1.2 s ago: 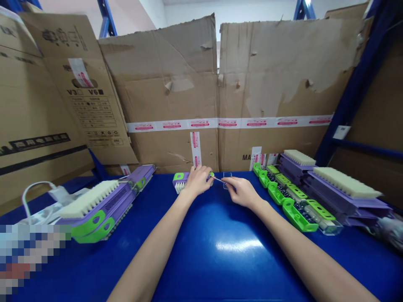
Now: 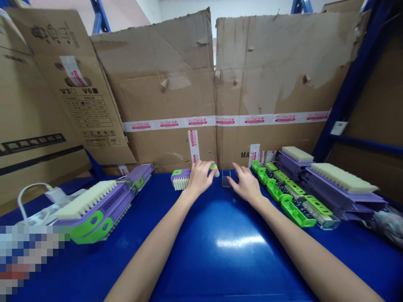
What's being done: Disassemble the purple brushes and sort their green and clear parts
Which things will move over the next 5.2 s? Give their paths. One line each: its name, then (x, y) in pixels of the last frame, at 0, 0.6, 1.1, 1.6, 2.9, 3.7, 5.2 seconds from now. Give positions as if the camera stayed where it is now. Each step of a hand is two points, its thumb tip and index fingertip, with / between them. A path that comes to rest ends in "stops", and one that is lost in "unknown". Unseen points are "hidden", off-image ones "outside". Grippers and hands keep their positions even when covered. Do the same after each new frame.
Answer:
purple brush body: (190, 177) (191, 179) (190, 178) (189, 178) (190, 176) (193, 176) (198, 180)
small white brush insert: (215, 171) (229, 169) (226, 172) (224, 176) stops
left hand: (216, 169)/(215, 165) (207, 170)/(200, 167) (203, 171)/(196, 169) (203, 171)/(196, 169) (204, 181)/(197, 168) (205, 180)/(201, 168) (205, 189)/(207, 174)
right hand: (230, 177)/(233, 164) (227, 174)/(233, 164) (226, 173)/(228, 171) (226, 175)/(227, 176) (224, 181)/(227, 173) (230, 177)/(233, 172) (228, 178)/(230, 171)

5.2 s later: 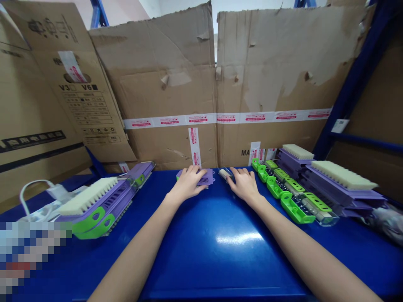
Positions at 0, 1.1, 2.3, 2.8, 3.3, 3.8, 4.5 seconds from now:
purple brush body: (198, 177) (207, 175) (208, 175) (208, 173) (215, 168) (213, 172) (212, 174)
flat green slotted plate: hidden hidden hidden hidden hidden (192, 158) (218, 167)
left hand: (206, 186)/(207, 172) (200, 188)/(197, 171) (193, 185)/(187, 170) (194, 183)/(195, 171) (194, 177)/(193, 176) (184, 169)/(181, 163) (204, 175)/(206, 168)
right hand: (228, 176)/(230, 169) (220, 183)/(220, 165) (218, 185)/(216, 167) (225, 177)/(208, 170) (232, 174)/(219, 159) (218, 178)/(222, 159) (219, 172)/(221, 160)

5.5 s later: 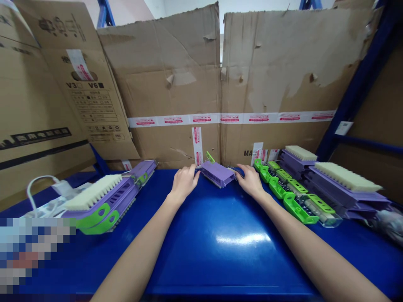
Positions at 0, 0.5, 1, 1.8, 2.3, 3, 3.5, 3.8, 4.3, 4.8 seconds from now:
small white brush insert: hidden (235, 165) (227, 161) (169, 175) (165, 173) (158, 169) (159, 168) (159, 167) (165, 168) (169, 168)
clear plastic cap: hidden (233, 163) (225, 157) (171, 176) hidden hidden hidden hidden (168, 169) hidden
flat green slotted plate: (210, 157) (198, 161) (198, 165) (197, 171) stops
left hand: (198, 172)/(195, 167) (195, 172)/(190, 172) (204, 172)/(199, 175) (169, 169)/(168, 174) (181, 174)/(178, 177) (167, 177)/(167, 175) (169, 176)/(167, 172) (169, 177)/(169, 174) (163, 172)/(162, 168) (165, 168)/(167, 166)
right hand: (237, 172)/(236, 165) (236, 168)/(236, 164) (231, 167)/(231, 162) (220, 178)/(215, 165) (222, 178)/(216, 166) stops

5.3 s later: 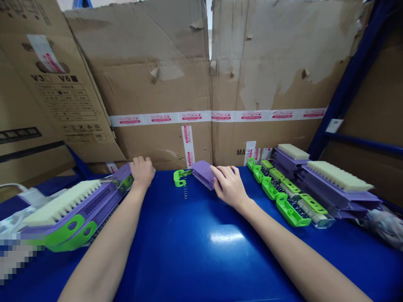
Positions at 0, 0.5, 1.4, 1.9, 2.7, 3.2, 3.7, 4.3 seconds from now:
small white brush insert: (154, 171) (151, 172) hidden hidden (144, 172) stops
flat green slotted plate: (187, 173) (187, 173) (187, 173) (187, 173) (187, 173) (197, 163) (209, 172) (212, 177)
metal coil spring: (185, 192) (185, 192) (185, 192) (185, 192) hidden hidden hidden (196, 173)
left hand: (150, 165)/(147, 163) (147, 167)/(142, 167) (150, 174)/(154, 172) (156, 172)/(153, 171) (185, 180)/(181, 181) (188, 173)/(187, 173) (194, 179)/(196, 173) (189, 173)/(194, 166)
right hand: (216, 178)/(210, 167) (216, 179)/(210, 167) (216, 179)/(209, 167) (212, 180)/(208, 170) (212, 181)/(207, 171) (212, 180)/(209, 166) (209, 180)/(206, 164) (219, 171)/(216, 157)

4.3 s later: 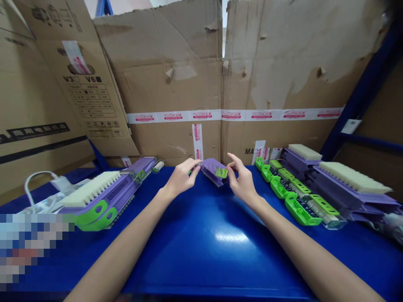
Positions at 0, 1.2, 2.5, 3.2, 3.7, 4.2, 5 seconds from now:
flat green slotted plate: (222, 173) (227, 161) (229, 165) (208, 167) (162, 157) (162, 159) (161, 162)
metal coil spring: (207, 169) (199, 166) (166, 165) (169, 169) stops
left hand: (200, 168)/(204, 162) (199, 163)/(201, 166) (167, 169)/(162, 167) (196, 169)/(198, 167) (159, 161)/(156, 163) (153, 162)/(154, 161) (159, 163)/(158, 164)
right hand: (228, 167)/(226, 154) (227, 167)/(230, 151) (229, 170)/(228, 157) (218, 179)/(215, 161) stops

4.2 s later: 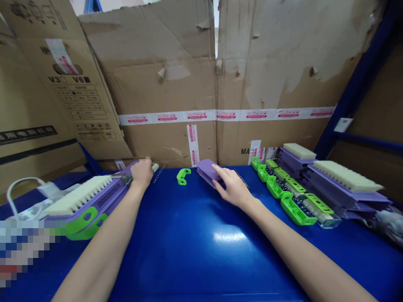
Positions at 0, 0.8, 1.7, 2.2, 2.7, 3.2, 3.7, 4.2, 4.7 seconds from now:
green end cap with holes: (183, 177) (183, 177) (183, 177) (183, 177) (174, 170) (164, 168) stops
left hand: (147, 165)/(148, 164) (153, 166)/(153, 167) (162, 173)/(156, 172) (181, 174)/(181, 169) (172, 172)/(170, 170) (165, 169)/(163, 168) (158, 172)/(160, 169) (159, 170)/(161, 167) (160, 169)/(162, 166)

